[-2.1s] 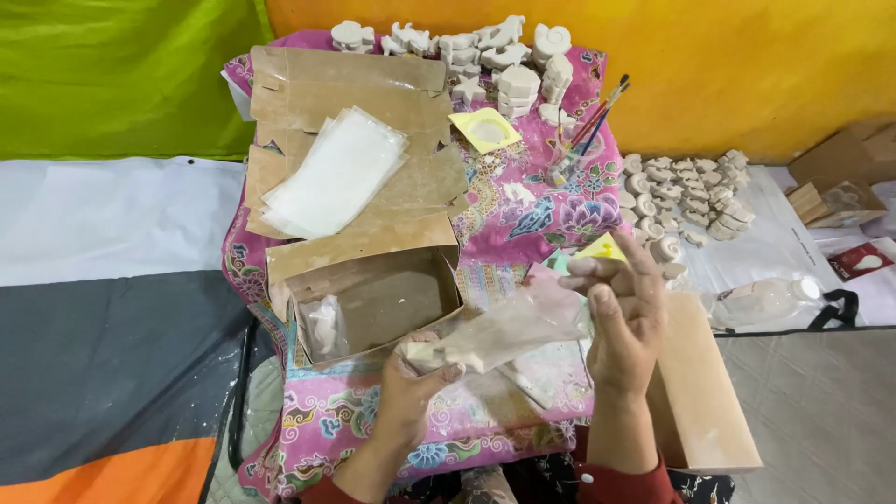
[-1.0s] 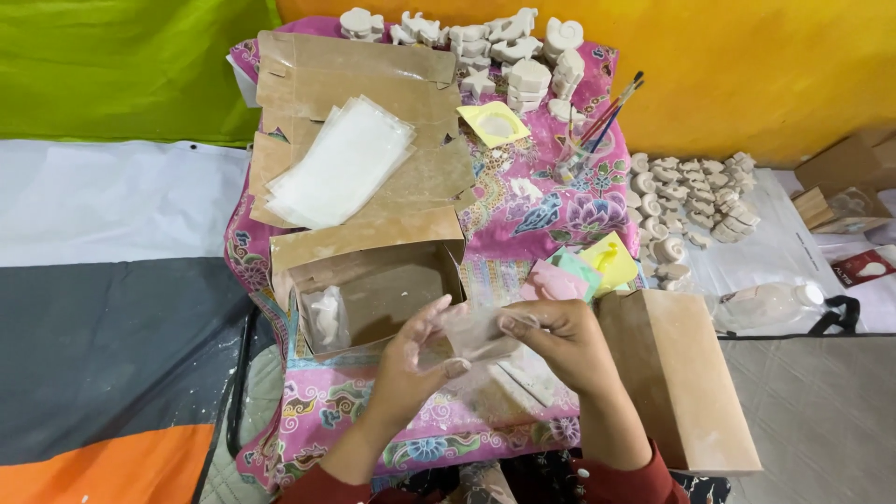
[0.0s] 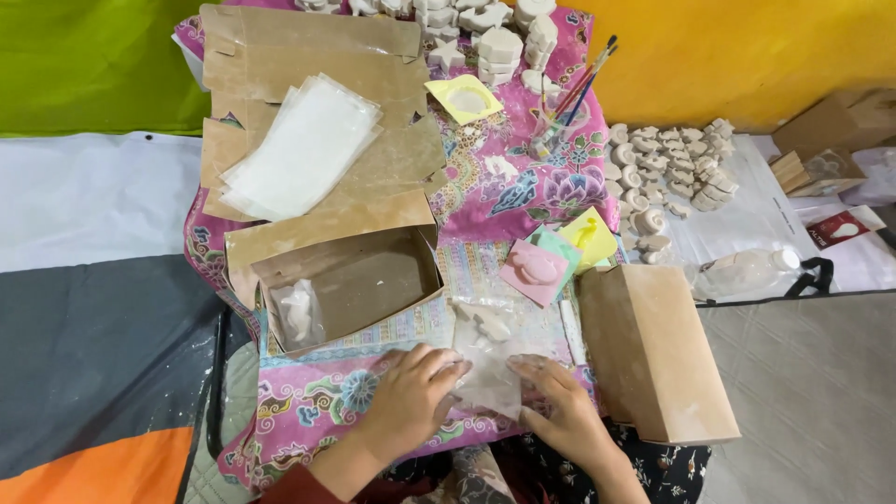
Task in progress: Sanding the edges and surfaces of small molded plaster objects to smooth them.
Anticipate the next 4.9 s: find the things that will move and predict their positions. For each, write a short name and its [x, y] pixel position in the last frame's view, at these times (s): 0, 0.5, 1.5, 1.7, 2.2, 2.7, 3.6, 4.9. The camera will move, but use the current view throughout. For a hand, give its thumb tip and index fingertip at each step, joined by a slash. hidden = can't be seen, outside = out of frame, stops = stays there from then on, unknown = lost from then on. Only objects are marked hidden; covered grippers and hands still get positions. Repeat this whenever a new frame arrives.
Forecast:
clear plastic bag with plaster figure: [487, 350] [484, 341] [491, 328] [491, 330] [500, 329] [509, 322] [404, 288] [333, 298]
open brown cardboard box: [344, 280] [344, 280] [344, 280] [344, 280] [344, 280] [344, 280] [368, 278] [367, 278]
left hand: [441, 387]/[469, 365] [456, 383]/[464, 368] [472, 338]/[470, 333] [475, 309]/[466, 313] [495, 334]/[496, 314] [472, 329]/[481, 324] [394, 341]/[357, 318] [299, 316]/[277, 296]
right hand: [528, 409]/[509, 363] [510, 383]/[504, 378] [517, 339]/[514, 348] [514, 316]/[517, 325] [508, 314]/[515, 328] [531, 315]/[521, 303] [410, 291]/[439, 302] [337, 287]/[349, 290]

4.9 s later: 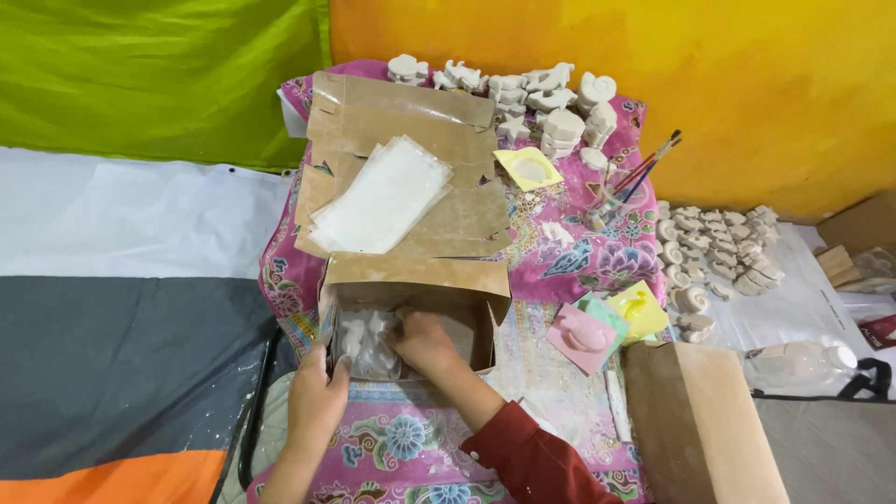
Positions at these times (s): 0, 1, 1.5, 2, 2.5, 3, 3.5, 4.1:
white plaster fish figure: [594, 160] [594, 160] [735, 137] [496, 418] [506, 407] [517, 403] [523, 396] [514, 390]
white rolled sandpaper strip: [538, 416] [538, 416] [538, 416] [541, 416] [545, 416] [536, 402] [543, 403] [558, 391]
left hand: [348, 357]/[328, 334] [397, 354]/[358, 330] [401, 393]/[370, 370] [496, 423]/[500, 399] [504, 427]/[501, 395] [519, 413]/[519, 390] [525, 407]/[522, 380] [515, 409]/[507, 380]
right hand: [385, 333]/[395, 337] [607, 170]/[616, 160] [740, 166]/[729, 185] [501, 448]/[516, 426] [554, 433]/[558, 422] [540, 415]/[547, 413] [544, 419]/[549, 421] [582, 396]/[568, 403]

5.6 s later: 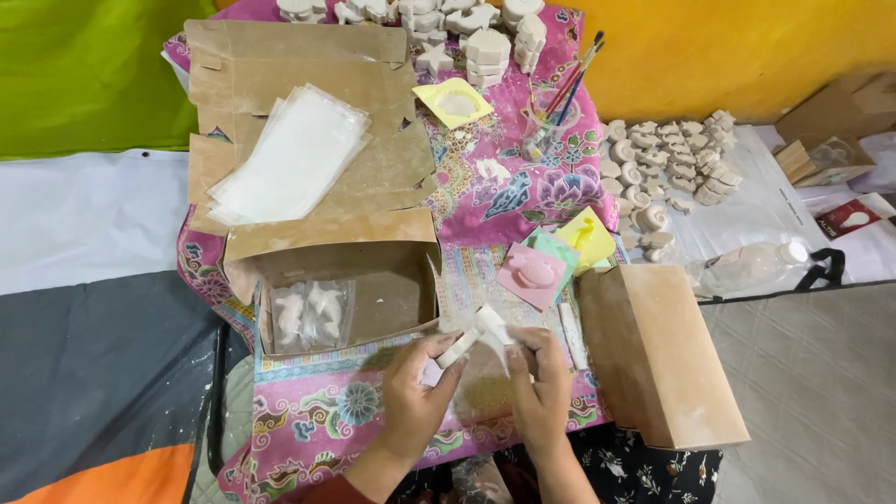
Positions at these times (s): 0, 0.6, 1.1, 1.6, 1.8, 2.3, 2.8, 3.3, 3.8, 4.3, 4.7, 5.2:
white plaster fish figure: [458, 349] [463, 347] [464, 352] [463, 358] [461, 356] [457, 358] [455, 353] [463, 355] [460, 363] [458, 357] [451, 354] [469, 363]
white rolled sandpaper strip: [497, 333] [494, 328] [504, 324] [489, 336] [504, 330] [483, 339] [503, 325] [492, 329] [484, 337] [477, 335] [477, 346] [480, 337]
left hand: [464, 361]/[457, 339] [468, 365]/[456, 338] [469, 367]/[460, 353] [468, 371]/[459, 348] [466, 371]/[455, 351] [465, 369]/[456, 348] [462, 369]/[451, 350] [467, 374]/[459, 346] [470, 376]/[463, 351] [466, 369]/[462, 350] [457, 363]/[457, 345] [474, 377]/[472, 361]
right hand: [513, 349]/[509, 331] [497, 351]/[501, 338] [511, 342]/[516, 330] [501, 354]/[499, 343] [515, 349]/[517, 339] [493, 353]/[496, 344] [509, 345]/[512, 334] [503, 349]/[500, 326] [493, 357]/[494, 338] [484, 358]/[487, 336] [490, 366]/[487, 347] [491, 358]/[490, 340]

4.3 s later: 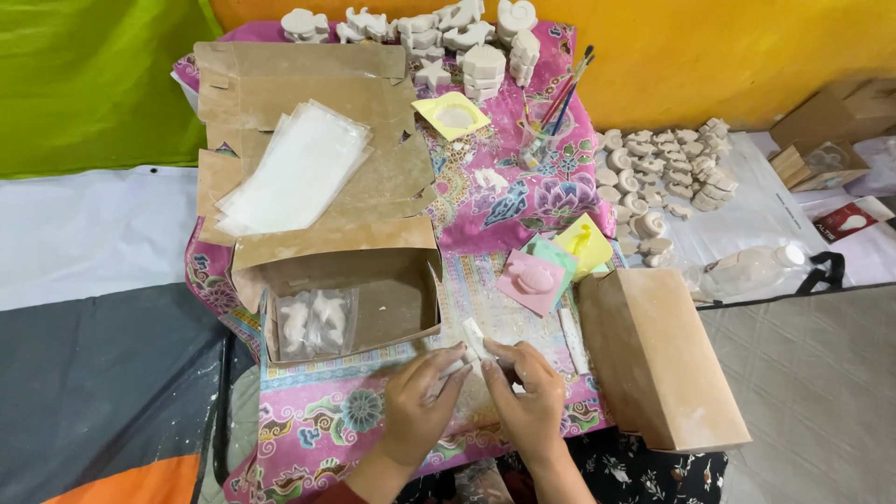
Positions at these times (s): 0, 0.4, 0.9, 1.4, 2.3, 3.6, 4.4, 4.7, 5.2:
white rolled sandpaper strip: [477, 340] [478, 351] [480, 342] [492, 330] [481, 344] [467, 343] [462, 343] [459, 344] [475, 333]
left hand: [467, 374]/[463, 355] [458, 369]/[458, 351] [475, 382]/[472, 365] [475, 381]/[473, 366] [460, 370]/[456, 346] [460, 367]/[453, 353] [451, 365]/[447, 349] [452, 364]/[444, 350] [452, 365]/[440, 351]
right hand: [484, 363]/[486, 341] [491, 371]/[487, 352] [491, 363]/[490, 345] [500, 348]/[498, 330] [493, 366]/[492, 350] [477, 365]/[481, 344] [475, 360]/[475, 342] [471, 363]/[472, 344] [485, 352]/[485, 335]

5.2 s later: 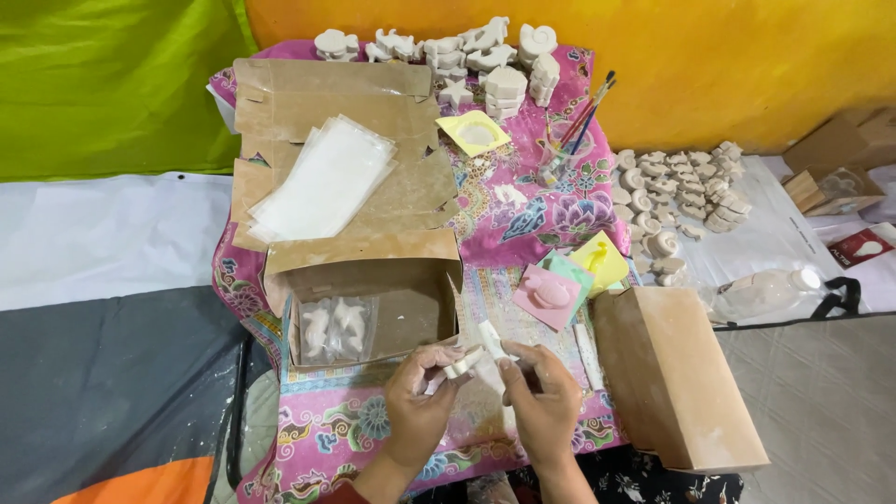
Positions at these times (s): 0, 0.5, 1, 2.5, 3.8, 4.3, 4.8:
white rolled sandpaper strip: [493, 343] [476, 354] [488, 353] [485, 351] [468, 356] [496, 337] [476, 354]
right hand: [503, 363]/[503, 345] [488, 371]/[489, 352] [501, 371]/[498, 354] [491, 376]/[494, 360] [477, 380]/[480, 360] [503, 355]/[506, 339] [482, 374]/[486, 357]

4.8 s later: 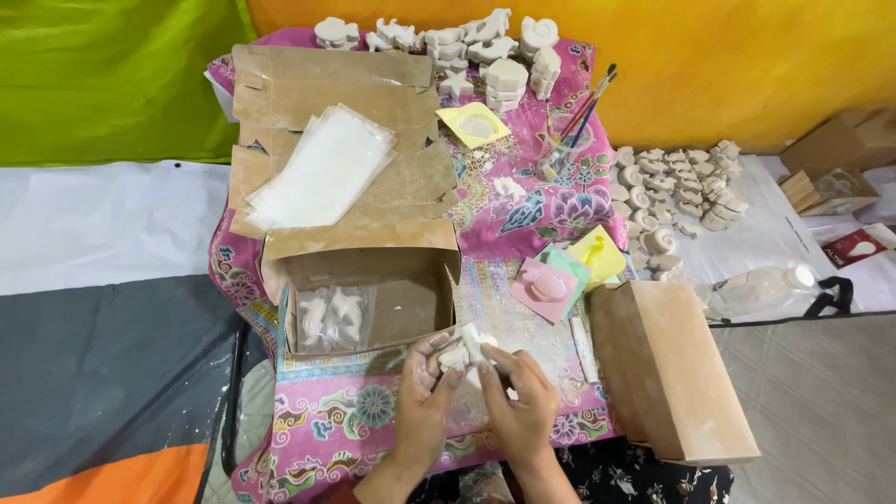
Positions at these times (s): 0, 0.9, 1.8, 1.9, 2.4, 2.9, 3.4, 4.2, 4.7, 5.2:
white plaster fish figure: [463, 354] [453, 343] [450, 360] [456, 357] [461, 363] [467, 372] [446, 346] [444, 320] [459, 332] [461, 340]
white rolled sandpaper strip: [475, 346] [477, 336] [465, 346] [471, 338] [477, 345] [465, 349] [487, 343] [479, 339] [463, 346] [511, 323]
left hand: [463, 368]/[449, 338] [438, 363]/[432, 333] [449, 371]/[449, 348] [451, 374]/[454, 349] [441, 365]/[433, 340] [461, 367]/[437, 302] [432, 348]/[413, 292] [432, 340]/[424, 311] [443, 348]/[439, 319] [443, 356]/[439, 326]
right hand: [480, 366]/[484, 349] [486, 354]/[492, 340] [476, 368]/[479, 346] [489, 355]/[488, 337] [501, 355]/[495, 343] [493, 359]/[481, 348] [509, 354]/[500, 343] [488, 360]/[491, 348] [469, 366]/[474, 355] [515, 340]/[521, 330]

